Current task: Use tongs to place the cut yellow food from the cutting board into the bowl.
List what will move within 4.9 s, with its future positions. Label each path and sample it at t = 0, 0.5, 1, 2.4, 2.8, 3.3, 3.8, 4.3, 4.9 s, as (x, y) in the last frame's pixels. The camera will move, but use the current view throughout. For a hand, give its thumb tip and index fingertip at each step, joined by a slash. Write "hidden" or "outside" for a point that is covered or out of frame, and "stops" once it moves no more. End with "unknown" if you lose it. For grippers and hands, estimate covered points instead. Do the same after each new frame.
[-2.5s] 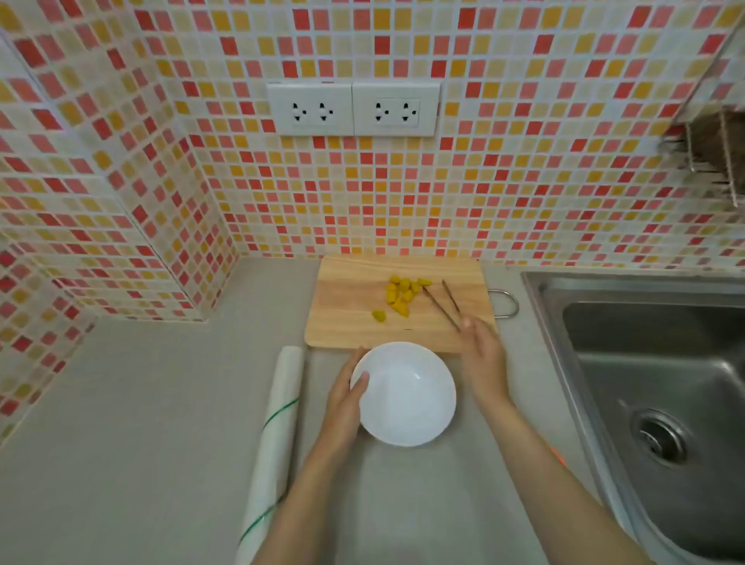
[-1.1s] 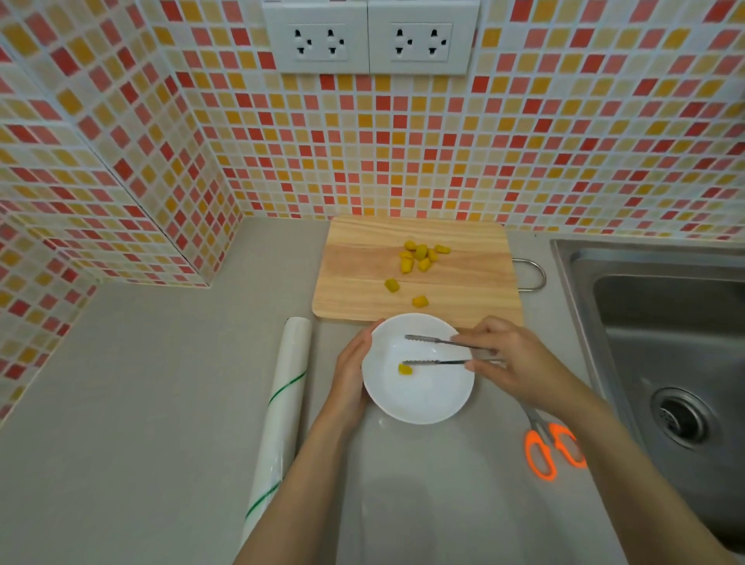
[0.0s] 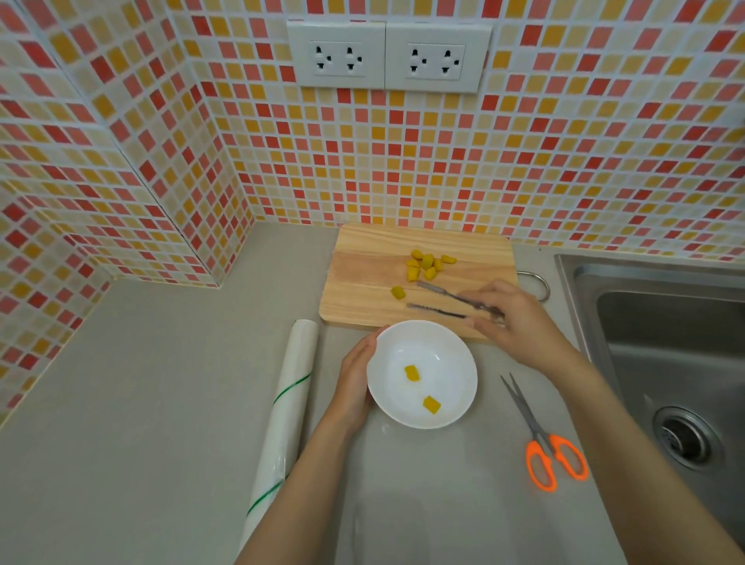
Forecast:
metal tongs: (456, 304) (424, 297) (451, 326) (467, 278) (441, 271) (451, 332) (468, 281) (458, 288) (469, 336)
yellow food piece: (398, 292) (398, 293) (386, 401) stops
yellow food piece: hidden hidden (426, 261) (426, 261) (425, 260) (424, 317) (406, 385) stops
yellow food piece: hidden hidden hidden hidden hidden (434, 272) (434, 272) (441, 273) (433, 356)
yellow food piece: hidden hidden hidden hidden hidden (441, 263) (441, 263) (438, 268) (421, 370)
right hand: (465, 319)/(456, 291) (436, 304)/(425, 294) (460, 339)/(449, 312) (470, 291)/(471, 284) (452, 280)/(454, 278) (458, 348)/(445, 326) (472, 297)/(472, 300) (467, 300)/(459, 305) (475, 358)/(473, 329)

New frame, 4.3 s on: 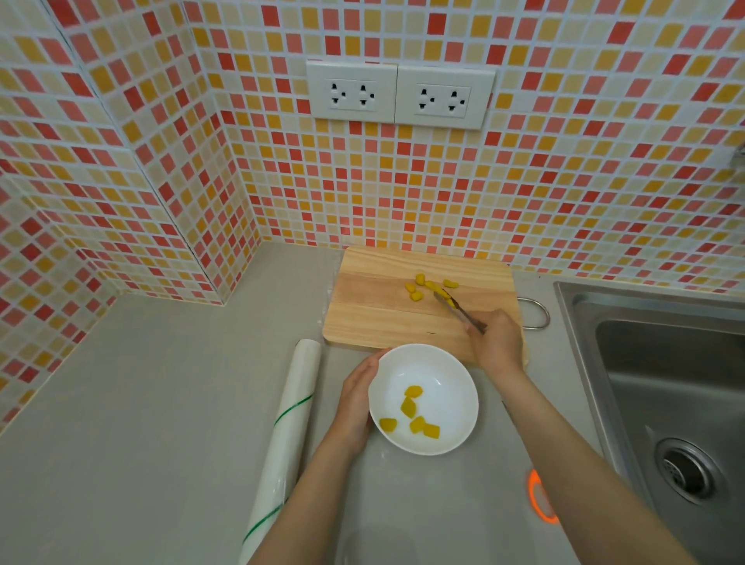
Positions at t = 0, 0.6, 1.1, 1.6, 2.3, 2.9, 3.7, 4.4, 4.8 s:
metal tongs: (460, 312) (471, 360) (434, 297) (436, 306) (486, 357) (436, 287) (475, 396) (462, 290) (472, 328)
yellow food piece: (443, 297) (435, 379) stops
yellow food piece: (440, 291) (422, 393) stops
yellow food piece: (416, 296) (416, 296) (416, 296) (417, 294) (442, 427) stops
yellow food piece: (420, 278) (420, 278) (420, 278) (420, 278) (420, 278) (423, 278) (436, 409) stops
yellow food piece: (430, 284) (430, 284) (430, 284) (430, 284) (430, 284) (431, 283) (448, 409) stops
yellow food piece: (451, 284) (451, 284) (451, 284) (451, 284) (451, 284) (451, 284) (451, 284) (447, 281) (447, 310)
right hand: (469, 324)/(461, 329) (478, 382)/(475, 353) (439, 308)/(441, 300) (445, 315)/(437, 306) (491, 377)/(485, 351) (446, 299)/(449, 293) (484, 417)/(478, 381) (470, 297)/(470, 294) (481, 340)/(473, 324)

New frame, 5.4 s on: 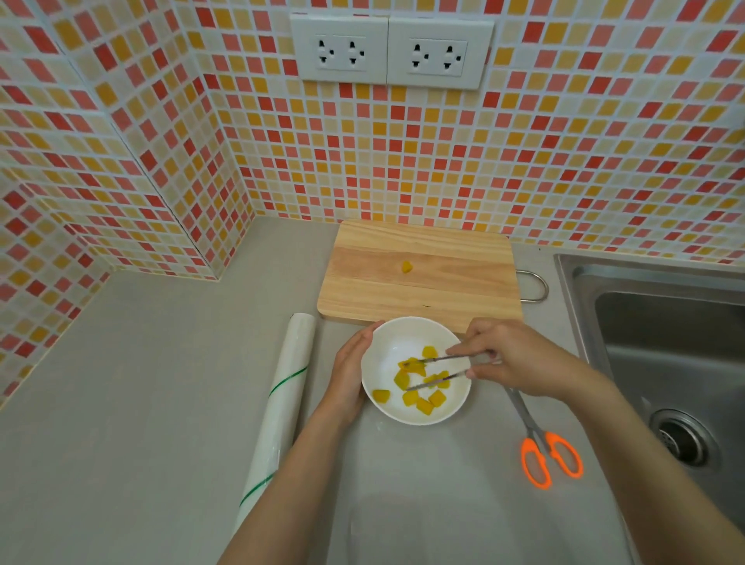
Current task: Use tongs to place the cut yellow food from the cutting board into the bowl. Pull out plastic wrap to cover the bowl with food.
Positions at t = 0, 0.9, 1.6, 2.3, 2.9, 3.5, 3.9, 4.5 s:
metal tongs: (448, 368) (417, 269) (422, 349) (470, 292) (475, 302) stops
plastic wrap roll with green stripes: (279, 419) (279, 419) (279, 419) (279, 419) (274, 440) (299, 382) (320, 371) (300, 373)
clear plastic film sheet: hidden hidden hidden hidden hidden (330, 369) (356, 370) (355, 359)
yellow food piece: (406, 267) (404, 266) (381, 384) stops
left hand: (374, 333)/(387, 327) (376, 332)/(391, 324) (376, 333)/(390, 326) (377, 327)/(392, 328) (264, 413)/(265, 381) (303, 365)/(282, 313) (339, 368)/(348, 341) (329, 345)/(329, 338)
right hand: (461, 370)/(439, 345) (428, 277)/(421, 269) (437, 361)/(428, 334) (475, 307)/(486, 294) (276, 422)/(284, 402) (336, 341)/(330, 347) (371, 305)/(362, 319) (390, 292)/(370, 293)

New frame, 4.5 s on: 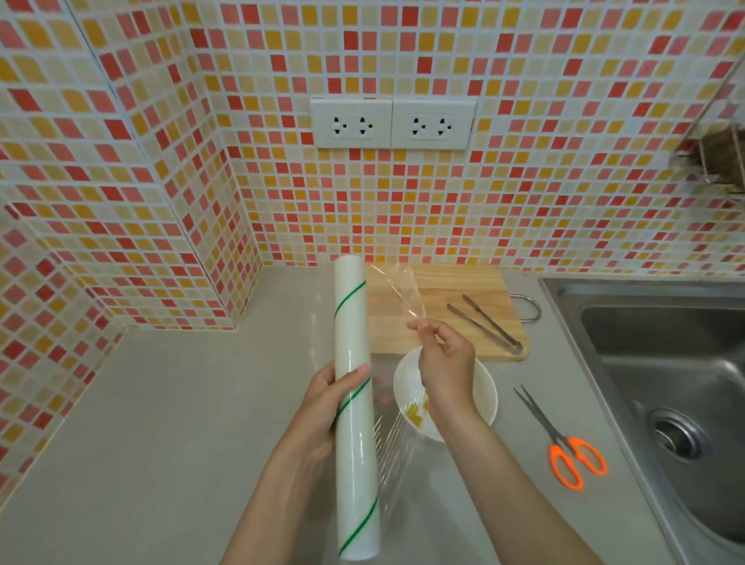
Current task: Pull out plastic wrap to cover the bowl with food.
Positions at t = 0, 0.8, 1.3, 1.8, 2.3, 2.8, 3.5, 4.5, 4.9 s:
plastic wrap roll with green stripes: (354, 402) (375, 400) (370, 403) (378, 409) (377, 410) (378, 412) (378, 411) (375, 412) (367, 414)
clear plastic film sheet: (398, 384) (443, 397) (440, 397) (440, 401) (439, 402) (441, 402) (441, 401) (439, 401) (435, 403)
left hand: (378, 373)/(370, 369) (395, 351)/(369, 316) (380, 354)/(357, 324) (388, 364)/(365, 334) (388, 365)/(365, 336) (388, 366)/(366, 338) (387, 366)/(366, 337) (386, 366)/(364, 338) (374, 372)/(354, 342)
right hand: (422, 321)/(406, 323) (503, 342)/(494, 341) (497, 362)/(488, 374) (474, 376)/(469, 357) (481, 382)/(479, 396) (520, 384)/(516, 362) (519, 320)/(481, 309) (448, 434)/(459, 337) (454, 447)/(459, 346)

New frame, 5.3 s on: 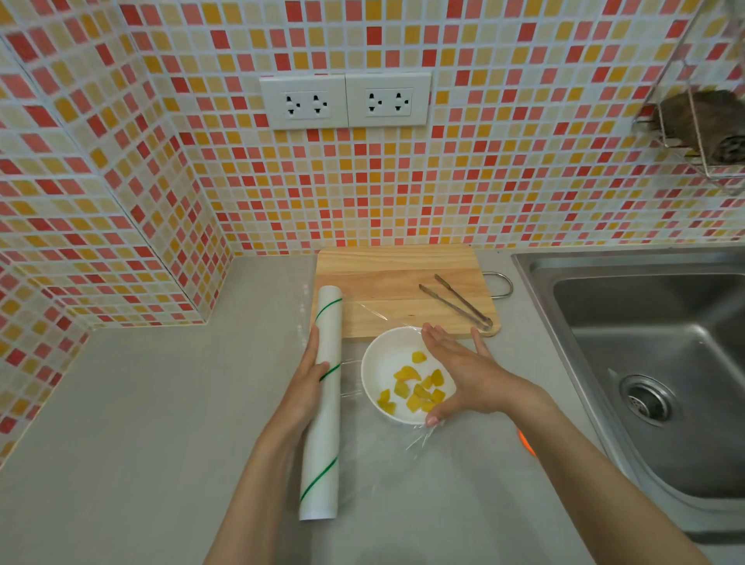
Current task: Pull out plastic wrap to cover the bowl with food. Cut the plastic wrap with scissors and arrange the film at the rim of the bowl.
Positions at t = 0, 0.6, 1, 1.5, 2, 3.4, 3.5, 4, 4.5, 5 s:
plastic wrap roll with green stripes: (325, 396) (325, 396) (324, 395) (325, 396) (325, 398) (318, 404) (318, 405) (316, 406) (317, 412) (327, 411)
orange-handled scissors: (525, 440) (525, 440) (508, 408) (518, 413) (455, 488) (301, 507) (298, 502) (293, 479) (288, 494) (297, 456)
left hand: (326, 360)/(316, 323) (326, 360)/(315, 328) (323, 358)/(312, 328) (324, 360)/(314, 330) (323, 360)/(311, 331) (312, 365)/(302, 337) (312, 366)/(301, 338) (307, 367)/(296, 339) (309, 370)/(297, 344) (318, 372)/(306, 343)
right hand: (422, 425)/(421, 326) (519, 383)/(514, 366) (528, 429)/(530, 431) (533, 405)/(529, 404) (501, 459)/(486, 433) (320, 480)/(349, 504) (322, 468)/(355, 498) (309, 443)/(340, 477) (315, 459)/(349, 485) (319, 422)/(353, 451)

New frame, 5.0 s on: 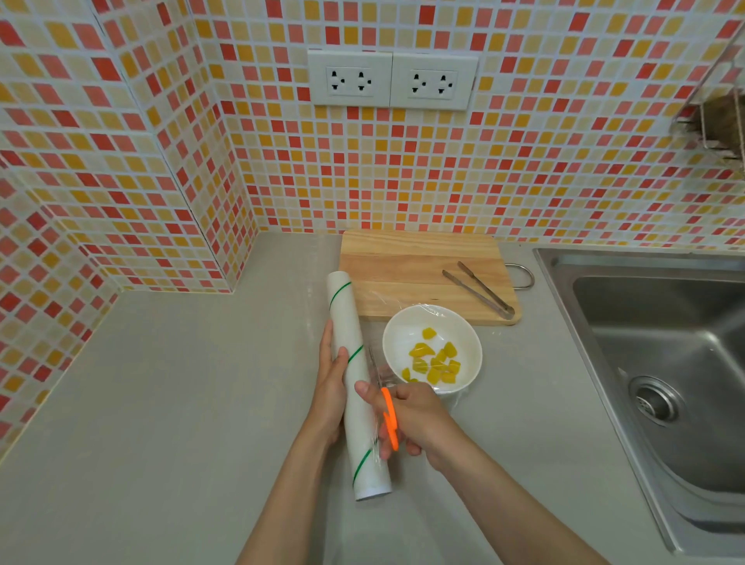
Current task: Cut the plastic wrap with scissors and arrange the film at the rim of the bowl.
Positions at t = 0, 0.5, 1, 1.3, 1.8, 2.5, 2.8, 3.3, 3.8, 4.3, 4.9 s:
white bowl: (432, 350) (432, 350) (432, 350) (432, 350) (432, 350) (432, 350) (432, 350) (432, 350) (432, 350) (430, 343) (433, 369)
plastic wrap roll with green stripes: (355, 381) (357, 383) (356, 384) (357, 385) (350, 389) (323, 404) (324, 397) (316, 398) stops
orange-handled scissors: (383, 390) (380, 368) (374, 339) (372, 326) (369, 306) (353, 262) (510, 320) (524, 377) (519, 379) (515, 372) (515, 372)
left hand: (346, 344)/(335, 316) (347, 348)/(338, 321) (348, 348)/(340, 320) (350, 353)/(342, 322) (346, 354)/(336, 322) (313, 367)/(299, 332) (336, 370)/(312, 328) (339, 373)/(308, 332) (380, 349)/(356, 329) (372, 334)/(395, 339) (388, 308)/(398, 336)
right hand: (352, 388)/(382, 419) (350, 359)/(371, 391) (347, 326)/(365, 359) (351, 303)/(363, 338) (356, 281)/(360, 317) (341, 254)/(341, 284) (502, 325)/(497, 338) (528, 392)/(535, 392) (526, 396)/(531, 394) (508, 368)/(520, 362) (486, 340)/(488, 334)

